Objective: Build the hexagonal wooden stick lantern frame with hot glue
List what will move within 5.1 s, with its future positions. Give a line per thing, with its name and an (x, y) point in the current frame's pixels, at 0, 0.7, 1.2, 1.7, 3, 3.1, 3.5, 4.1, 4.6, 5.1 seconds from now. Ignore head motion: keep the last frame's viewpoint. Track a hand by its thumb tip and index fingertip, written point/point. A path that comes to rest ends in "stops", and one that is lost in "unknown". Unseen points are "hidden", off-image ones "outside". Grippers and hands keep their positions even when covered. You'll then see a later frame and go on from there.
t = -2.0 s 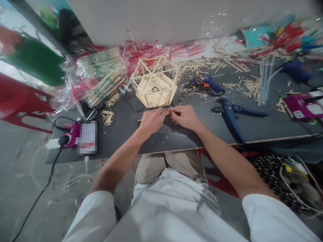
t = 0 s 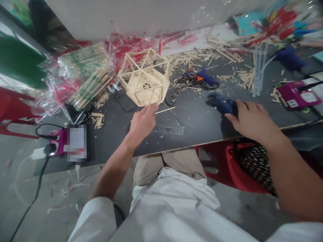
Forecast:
blue-handled cutting shears: (228, 108) (181, 111) (179, 114) (172, 114) (166, 115) (167, 115) (169, 115) (168, 116) (168, 116) (175, 116)
short wooden stick: (157, 106) (160, 104) (161, 104) (163, 107) (160, 108) (160, 108) (162, 108) (160, 109) (161, 109) (164, 109)
left hand: (153, 110)/(157, 108) (158, 106)/(162, 109) (159, 108)/(162, 108) (159, 110)/(163, 110) (153, 111)/(158, 114) (153, 112)/(158, 114) (155, 112)/(160, 112) (153, 112)/(158, 117) (155, 112)/(161, 113) (157, 112)/(161, 113)
right hand: (225, 114)/(234, 103) (186, 121)/(182, 119) (180, 125)/(176, 119) (174, 126)/(171, 117) (171, 128)/(170, 112) (172, 128)/(169, 113) (174, 128)/(169, 113) (175, 131)/(171, 113) (174, 133)/(171, 112) (177, 131)/(174, 113)

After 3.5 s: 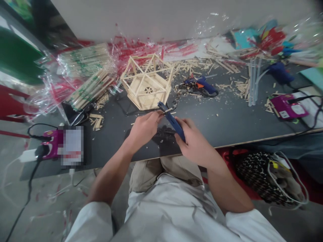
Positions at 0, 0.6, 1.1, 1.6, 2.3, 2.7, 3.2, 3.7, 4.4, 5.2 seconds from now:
blue-handled cutting shears: (172, 121) (171, 122) (171, 123) (178, 123) (177, 123) (173, 123) (173, 123) (174, 124) (174, 119) (195, 116)
short wooden stick: (164, 113) (162, 114) (164, 114) (166, 114) (166, 115) (165, 115) (165, 115) (166, 114) (164, 112) (160, 99)
left hand: (158, 117)/(162, 117) (155, 117)/(160, 122) (157, 117)/(163, 118) (159, 117)/(163, 118) (161, 118)/(163, 123) (157, 118)/(161, 123) (160, 118)/(164, 118) (161, 118)/(165, 117) (160, 117)/(165, 113) (153, 107)/(154, 109)
right hand: (176, 133)/(171, 119) (176, 137)/(172, 118) (175, 139)/(173, 117) (179, 137)/(176, 118) (178, 136)/(175, 118) (176, 138)/(175, 116) (177, 141)/(175, 116) (178, 140)/(175, 116) (172, 128)/(178, 131) (194, 123)/(201, 128)

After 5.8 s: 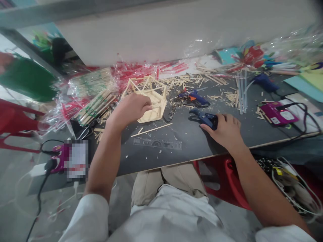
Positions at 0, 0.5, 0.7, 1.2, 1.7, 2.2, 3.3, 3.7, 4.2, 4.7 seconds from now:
short wooden stick: (153, 106) (155, 107) (156, 105) (148, 108) stops
left hand: (149, 107)/(148, 111) (151, 108)/(149, 111) (151, 108)/(151, 111) (147, 102)/(146, 105) (142, 107)/(140, 110) (143, 109)/(143, 111) (143, 110)/(143, 111) (142, 108)/(142, 111) (142, 109)/(144, 112) (144, 105)/(145, 109)
right hand: (203, 125)/(216, 115) (166, 109)/(164, 101) (159, 108)/(154, 102) (158, 107)/(156, 108) (158, 108)/(157, 109) (159, 108)/(156, 108) (158, 109)/(156, 106) (158, 108)/(156, 107) (159, 109)/(157, 108) (161, 108)/(158, 109)

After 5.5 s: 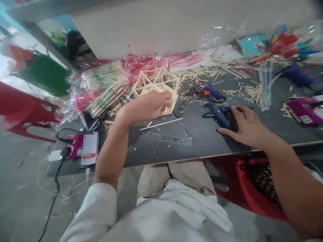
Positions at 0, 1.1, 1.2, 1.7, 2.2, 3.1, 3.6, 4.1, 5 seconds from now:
blue-handled cutting shears: (224, 116) (177, 108) (175, 108) (171, 108) (171, 107) (175, 102) (181, 94) (235, 99) (236, 107)
short wooden stick: (172, 100) (170, 99) (169, 99) (166, 99) (167, 98) (169, 95) (159, 97) (162, 97) (167, 98)
left hand: (166, 105)/(166, 110) (169, 102)/(167, 109) (167, 103)/(165, 110) (162, 103)/(162, 110) (162, 102)/(163, 109) (164, 100)/(167, 107) (157, 90)/(157, 99) unknown
right hand: (221, 126)/(230, 107) (173, 121)/(176, 125) (171, 122)/(175, 125) (168, 122)/(168, 120) (170, 121)/(169, 120) (169, 111)/(177, 120) (178, 105)/(185, 117) (227, 111)/(240, 108) (234, 116)/(259, 106)

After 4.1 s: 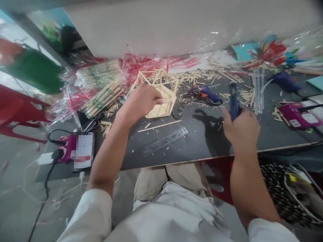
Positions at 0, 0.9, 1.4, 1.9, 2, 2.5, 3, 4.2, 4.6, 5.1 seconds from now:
blue-handled cutting shears: (234, 104) (235, 111) stops
blue hot glue gun with orange trigger: (206, 94) (206, 94) (201, 95) (210, 70) (202, 62) (172, 91) (170, 88) (167, 91) (170, 90) (172, 89)
short wooden stick: (161, 100) (166, 101) (157, 86) (127, 67) (130, 71) (125, 75) (135, 75) (128, 77) stops
right hand: (223, 114)/(235, 111) (229, 119)/(252, 110) (204, 102)/(211, 92) (208, 80)/(214, 70) (200, 77)/(211, 65) (174, 100)/(184, 86) (176, 100)/(183, 84) (177, 101)/(181, 85) (179, 99)/(182, 83) (181, 99)/(183, 84)

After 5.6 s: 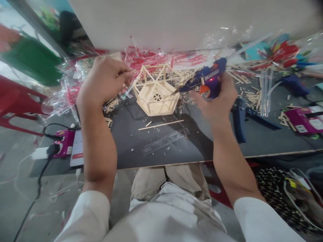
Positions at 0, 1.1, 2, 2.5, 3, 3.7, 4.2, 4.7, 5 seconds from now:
blue hot glue gun with orange trigger: (206, 77) (200, 80) (208, 77) (207, 78) hidden hidden hidden hidden hidden
short wooden stick: (131, 71) (131, 74) (132, 75) (134, 77) (154, 80) (168, 90) (165, 93) (160, 96) (158, 98)
left hand: (132, 75)/(133, 86) (129, 78)/(127, 81) (130, 78)/(128, 83) (131, 78)/(129, 85) (148, 82)/(154, 86) (165, 93)/(160, 96) (164, 94)/(161, 98) (156, 94)/(153, 98) (153, 95)/(150, 99)
right hand: (191, 95)/(206, 76) (198, 90)/(201, 78) (206, 90)/(210, 77) (206, 92)/(210, 79) unknown

